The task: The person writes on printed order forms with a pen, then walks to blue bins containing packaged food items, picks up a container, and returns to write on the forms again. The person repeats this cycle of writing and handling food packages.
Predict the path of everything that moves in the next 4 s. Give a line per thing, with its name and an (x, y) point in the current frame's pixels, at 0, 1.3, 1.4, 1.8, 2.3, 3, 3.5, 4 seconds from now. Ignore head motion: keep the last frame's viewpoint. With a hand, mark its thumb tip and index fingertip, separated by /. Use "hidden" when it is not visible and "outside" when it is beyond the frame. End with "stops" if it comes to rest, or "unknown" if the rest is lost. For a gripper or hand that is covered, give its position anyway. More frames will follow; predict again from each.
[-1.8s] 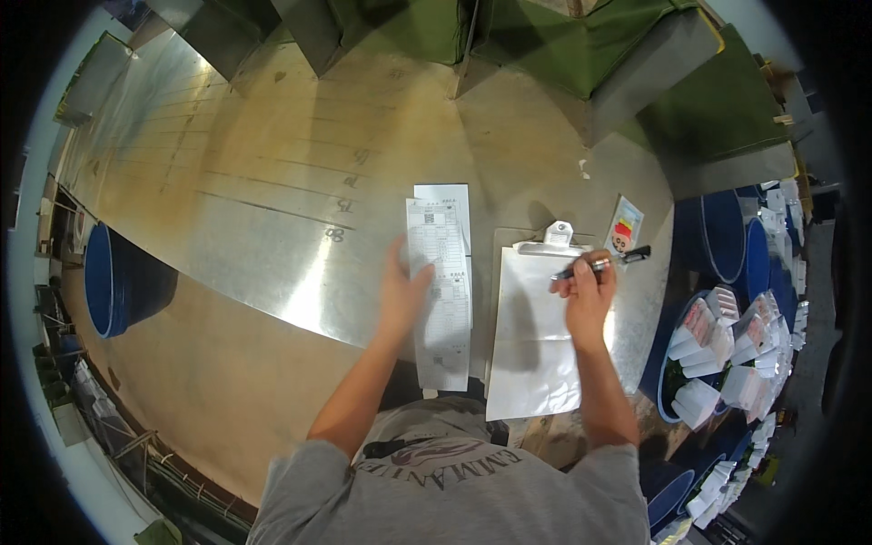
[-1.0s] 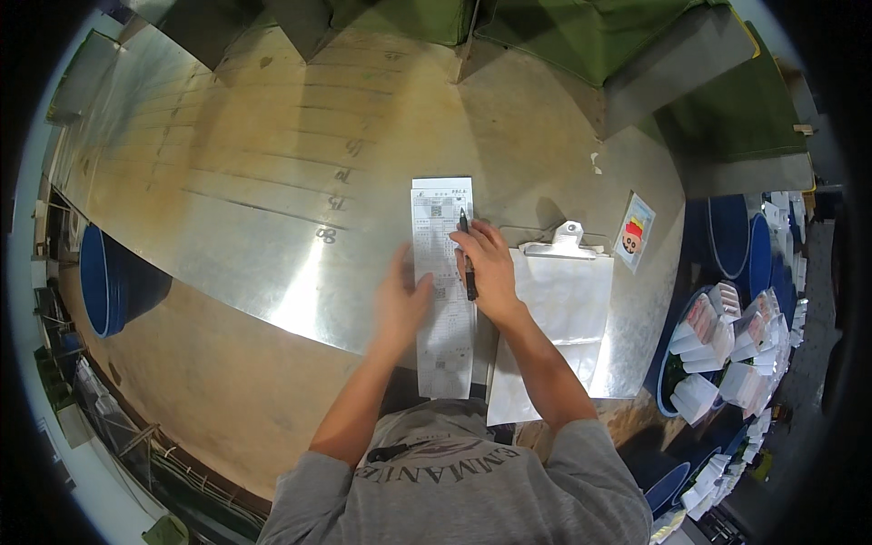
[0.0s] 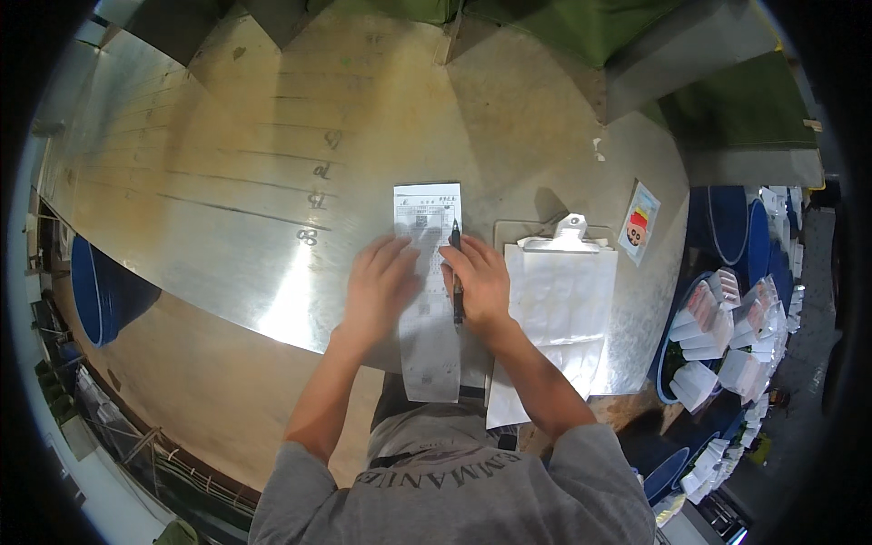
black pen: (456, 272) (500, 243) (494, 244) (493, 254) (494, 255) (494, 252) (493, 250) (498, 260)
left hand: (411, 280)/(413, 253) (425, 288)/(437, 267) (423, 290)/(435, 265) (419, 291)/(434, 264) (420, 293)/(435, 267) (420, 292)/(430, 267) (418, 314)/(426, 294) (421, 307)/(429, 286)
right hand: (448, 269)/(446, 249) (460, 231)/(469, 220) (457, 232)/(466, 222) (456, 237)/(464, 230) (455, 238)/(463, 232) (462, 238)/(471, 227) (460, 234)/(468, 227) (465, 250)/(473, 236)

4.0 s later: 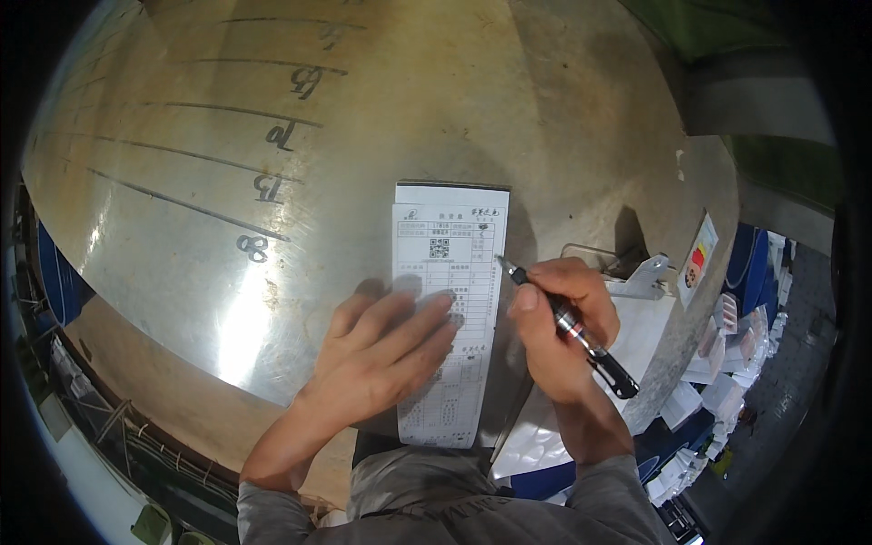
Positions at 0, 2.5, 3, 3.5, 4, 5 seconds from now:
black pen: (568, 324) (547, 328) stops
right hand: (515, 297)/(532, 278) (494, 297)/(512, 284) stops

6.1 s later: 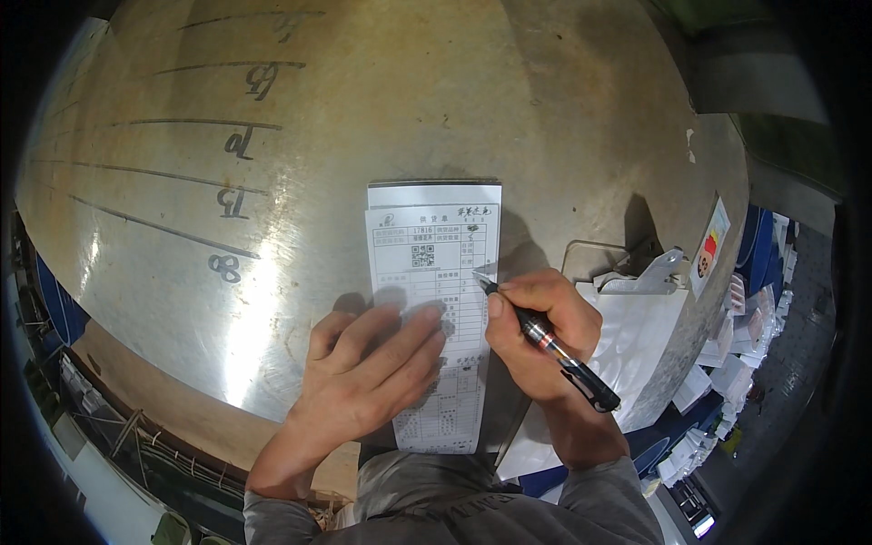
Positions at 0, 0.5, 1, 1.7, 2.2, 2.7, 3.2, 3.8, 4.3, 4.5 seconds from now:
black pen: hidden hidden hidden (545, 343) (544, 346) (572, 369) (518, 349) (558, 355) (591, 333) (595, 338)

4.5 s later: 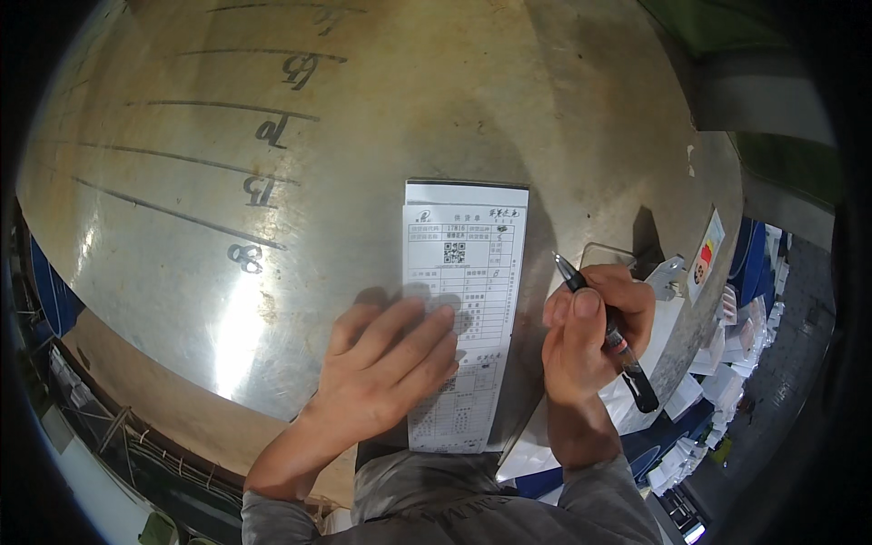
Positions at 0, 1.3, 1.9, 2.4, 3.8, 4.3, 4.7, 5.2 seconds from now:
black pen: (609, 331) (533, 336) stops
right hand: (568, 307)/(589, 284) (470, 306)/(487, 290) (473, 304)/(489, 290) (471, 307)/(486, 290) stops

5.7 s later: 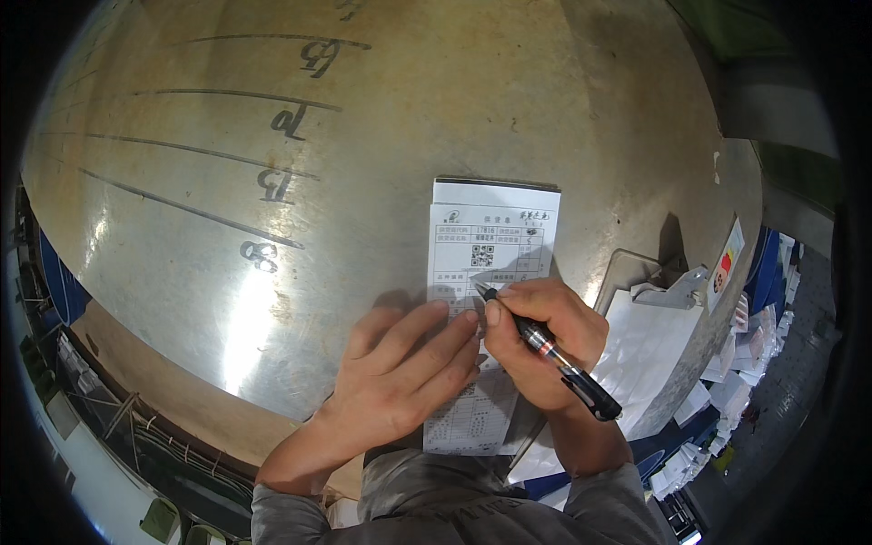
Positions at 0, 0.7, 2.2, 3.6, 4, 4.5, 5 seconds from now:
black pen: (548, 349) (551, 351) (600, 383) (553, 358) (559, 351) stops
left hand: (460, 367)/(466, 345) (460, 368)/(466, 346) (466, 363)/(474, 323) (448, 381)/(464, 347) (451, 378)/(468, 344) stops
right hand: (483, 317)/(500, 300) (486, 318)/(507, 301) (543, 348)/(572, 327) (490, 322)/(507, 307) (498, 321)/(515, 303) (494, 310)/(511, 298) (489, 313)/(507, 297)

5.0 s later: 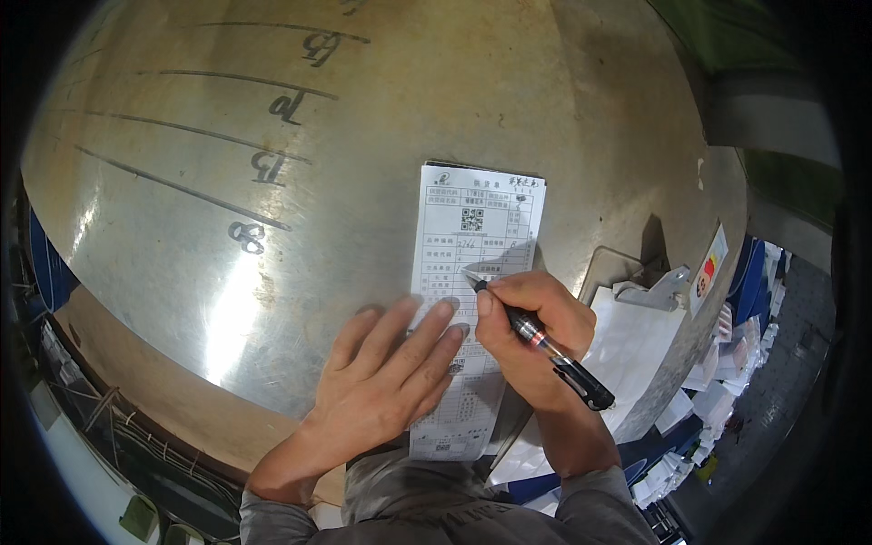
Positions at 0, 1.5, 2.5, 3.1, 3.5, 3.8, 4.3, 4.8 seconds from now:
black pen: (540, 339) (564, 347) (538, 345) (540, 347) (539, 349) (591, 354) (568, 346) (566, 346)
right hand: (472, 305)/(490, 289) (501, 312)/(520, 298) (471, 313)/(493, 299) (474, 311)/(490, 299) (475, 312)/(493, 301) (531, 319)/(554, 305) (510, 312)/(528, 299) (511, 310)/(530, 298)

